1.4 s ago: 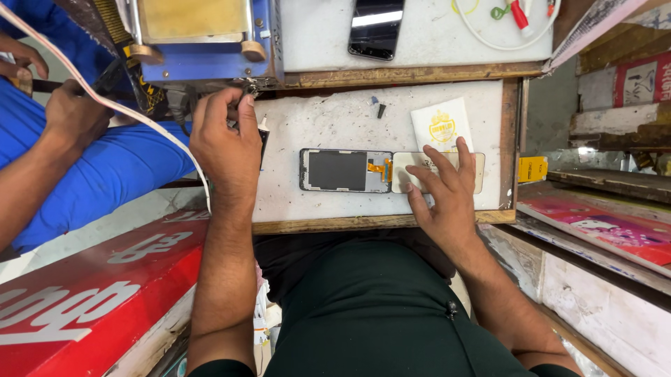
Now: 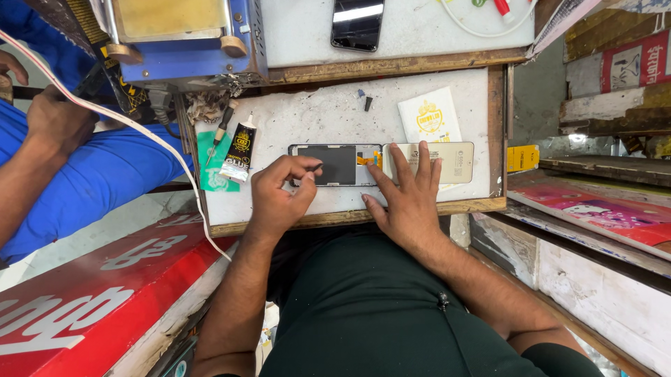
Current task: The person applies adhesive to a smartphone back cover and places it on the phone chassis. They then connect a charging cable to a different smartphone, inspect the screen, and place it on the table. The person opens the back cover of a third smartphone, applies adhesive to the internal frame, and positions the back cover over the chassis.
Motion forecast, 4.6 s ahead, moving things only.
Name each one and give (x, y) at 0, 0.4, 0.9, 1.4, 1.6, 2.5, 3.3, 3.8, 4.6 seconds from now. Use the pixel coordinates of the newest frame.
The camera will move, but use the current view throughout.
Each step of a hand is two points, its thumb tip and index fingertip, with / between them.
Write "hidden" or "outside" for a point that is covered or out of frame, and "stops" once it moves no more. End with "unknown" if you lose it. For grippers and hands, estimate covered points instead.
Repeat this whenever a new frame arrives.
small thin metal blade: (316, 168) (340, 163) (367, 159) (368, 158) (368, 158) (369, 158) (371, 161) hidden hidden
small blue adhesive backing film: (376, 159) (376, 159) (376, 159) (376, 159) (376, 159) (376, 159) (376, 159) (374, 166) (574, 146)
left hand: (310, 172)/(306, 176) (347, 164)/(345, 157) (361, 158)/(367, 152) (364, 157)/(367, 154) (364, 157)/(367, 154) (363, 157)/(367, 156) (366, 159)/(368, 158) (368, 162)/(372, 160) (240, 141)/(237, 139)
right hand: (366, 200)/(370, 167) (364, 207)/(370, 172) (362, 208)/(372, 168) (361, 207)/(373, 168) (361, 206)/(372, 168) (363, 206)/(373, 168) (380, 193)/(379, 168) (380, 172)/(384, 165) (563, 125)/(560, 122)

